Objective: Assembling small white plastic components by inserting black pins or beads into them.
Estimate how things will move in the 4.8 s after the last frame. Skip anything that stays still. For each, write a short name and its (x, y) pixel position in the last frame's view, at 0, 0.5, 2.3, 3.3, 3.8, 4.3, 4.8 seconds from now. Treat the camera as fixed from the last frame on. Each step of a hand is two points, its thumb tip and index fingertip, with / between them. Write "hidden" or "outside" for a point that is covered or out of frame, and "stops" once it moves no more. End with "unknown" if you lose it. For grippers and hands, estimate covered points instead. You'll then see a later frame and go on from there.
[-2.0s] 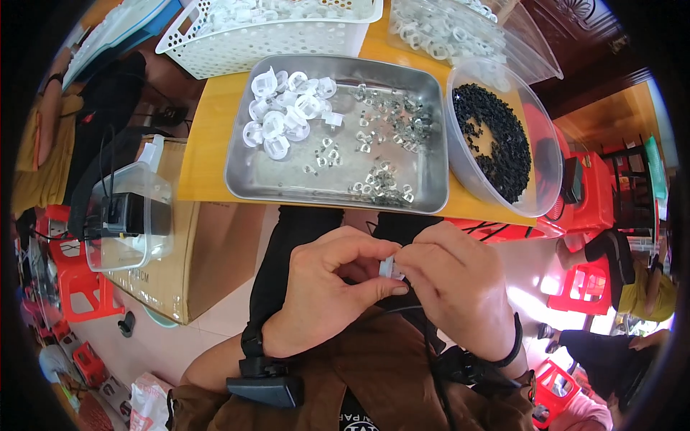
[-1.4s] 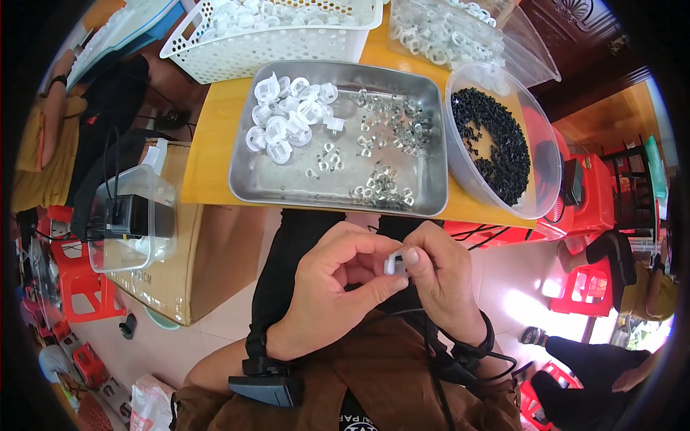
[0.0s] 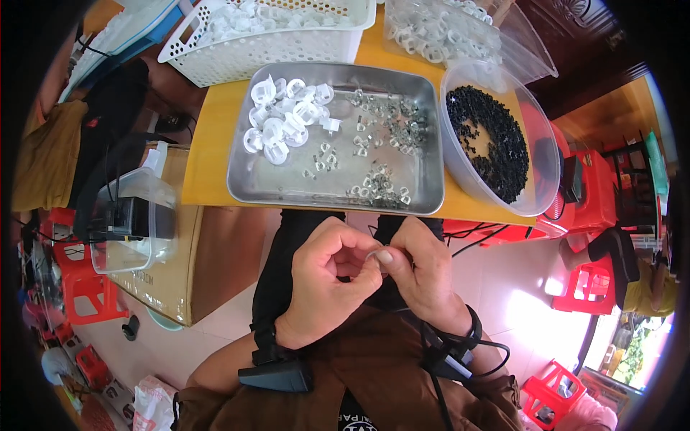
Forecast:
left hand: (378, 256)/(373, 251) (387, 263)/(391, 240) (370, 270)/(375, 262) (373, 270)/(377, 256) (360, 259)/(366, 241) (354, 255)/(361, 239) (364, 266)/(374, 251)
right hand: (377, 251)/(391, 249) (396, 243)/(404, 242) (382, 268)/(396, 256) (383, 259)/(397, 248) (378, 257)/(388, 235) (390, 271)/(388, 253) (395, 279)/(383, 270)

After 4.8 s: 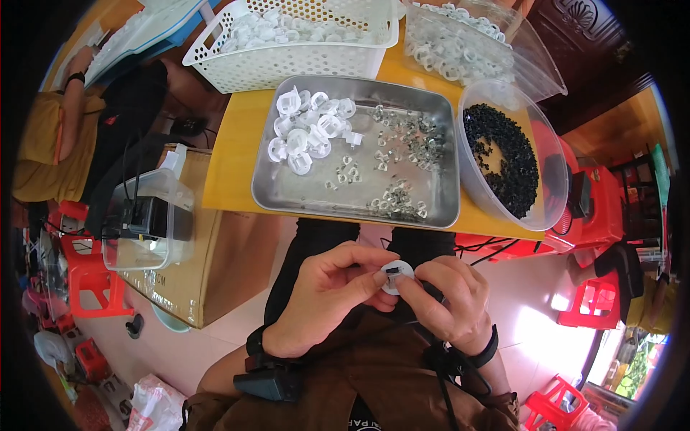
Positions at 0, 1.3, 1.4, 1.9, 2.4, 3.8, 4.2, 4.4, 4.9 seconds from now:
white round plastic component: (397, 277) (396, 269) (397, 268) (412, 278) (412, 281) (388, 260) (395, 243) (392, 248) (399, 252)
left hand: (384, 275)/(394, 261) (386, 275)/(394, 256) (388, 276)/(394, 255) (402, 296)/(403, 267) (408, 297)/(413, 270) (381, 259)/(377, 251) (386, 251)/(387, 231) (387, 256)/(385, 241) (392, 264)/(388, 248)
right hand: (412, 288)/(402, 279) (428, 267)/(431, 254) (423, 267)/(433, 250) (398, 278)/(419, 262) (406, 274)/(427, 262) (399, 259)/(402, 248) (409, 243)/(413, 230) (404, 252)/(409, 239) (400, 258)/(413, 245)

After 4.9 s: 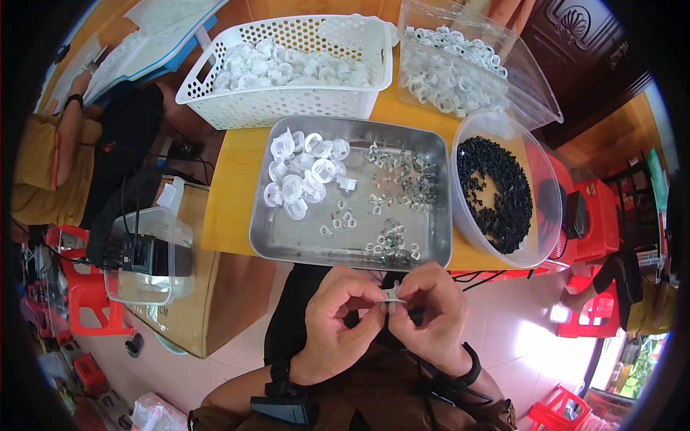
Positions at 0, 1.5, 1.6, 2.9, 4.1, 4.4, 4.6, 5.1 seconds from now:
white round plastic component: (391, 297) (375, 317) (374, 317) (386, 344) (359, 332) (494, 99) hidden hidden
left hand: (386, 307)/(381, 295) (372, 319)/(365, 308) (370, 319)/(364, 309) (374, 352)/(379, 341) (351, 329)/(353, 319) (337, 312)/(340, 295) (349, 315)/(352, 299) (345, 321)/(350, 300)
right hand: (392, 302)/(405, 291) (385, 333)/(386, 325) (384, 334)/(384, 327) (391, 347)/(399, 340) (374, 329)/(368, 316) (509, 123)/(503, 106) (475, 119)/(470, 94) (375, 199)/(374, 191)

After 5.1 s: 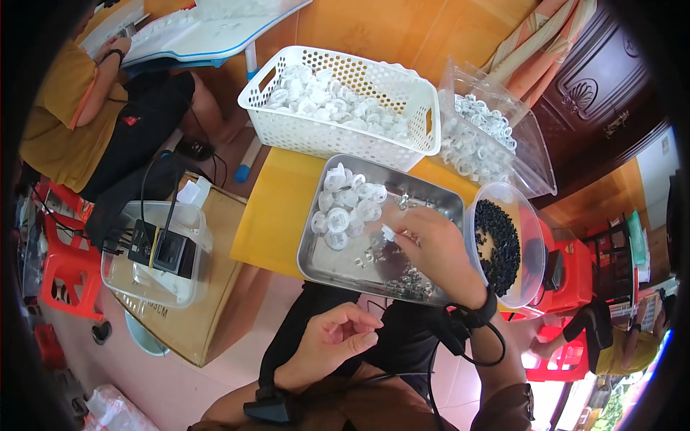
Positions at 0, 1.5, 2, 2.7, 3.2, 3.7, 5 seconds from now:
white round plastic component: (388, 234) (378, 327) (382, 328) (397, 339) (396, 344) (402, 346) (397, 329)
small metal ring clip: hidden hidden (410, 324) (398, 341) hidden hidden hidden
left hand: (374, 339)/(379, 322) (374, 343)/(383, 310) (375, 338)/(385, 314) (390, 353)/(402, 328) (389, 359)/(399, 332) (393, 355)/(405, 333) (389, 339)/(395, 310)
right hand: (403, 240)/(403, 233) (389, 258)/(389, 253) (418, 326)/(420, 314) (407, 346)/(412, 332) (413, 356)/(412, 339) (417, 358)/(415, 346) (408, 344)/(417, 326)

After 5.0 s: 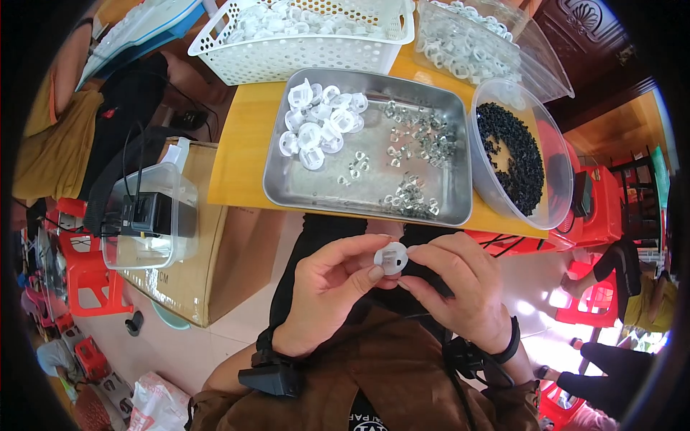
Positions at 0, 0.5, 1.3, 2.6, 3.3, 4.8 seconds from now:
white round plastic component: (391, 259) (393, 258) (385, 256) (416, 266) (400, 268) (402, 270)
left hand: (381, 272)/(388, 235) (383, 274)/(387, 238) (375, 271)/(376, 235) (410, 284)/(420, 270) (400, 281)/(405, 271) (404, 288)/(412, 274)
right hand: (409, 278)/(414, 253) (408, 277)/(407, 253) (524, 170)/(521, 164) (430, 283)/(435, 277) (418, 282)/(419, 270) (415, 287)/(415, 273)

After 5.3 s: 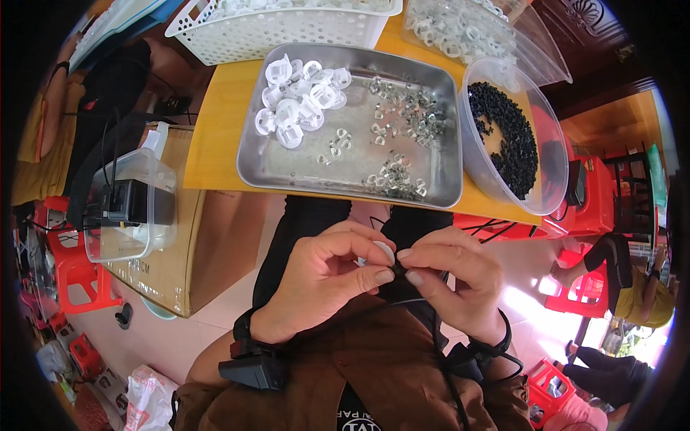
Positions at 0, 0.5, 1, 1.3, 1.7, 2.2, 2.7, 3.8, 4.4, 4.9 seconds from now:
white round plastic component: (379, 255) (378, 258) (384, 266) (388, 271) (389, 273) (390, 261) (391, 254) (392, 256) (390, 253) (394, 258)
small black pin: (399, 268) (393, 272) (398, 263) (394, 262) (392, 263) (389, 253) hidden hidden hidden hidden
left hand: (388, 275)/(392, 263) (384, 281)/(388, 266) (386, 291)/(386, 242) (389, 294)/(392, 252) (392, 292)/(394, 253) (387, 275)/(391, 242) (383, 263)/(387, 241) (389, 267)/(390, 247) (385, 260)/(381, 241) (390, 266)/(385, 252)
right hand: (406, 272)/(405, 257) (402, 275)/(402, 265) (409, 264)/(411, 254) (406, 264)/(409, 257) (405, 264)/(408, 258) (403, 258)/(404, 246) (400, 251)/(406, 237) (383, 255)/(397, 250) (390, 251)/(402, 248) (386, 260)/(401, 256)

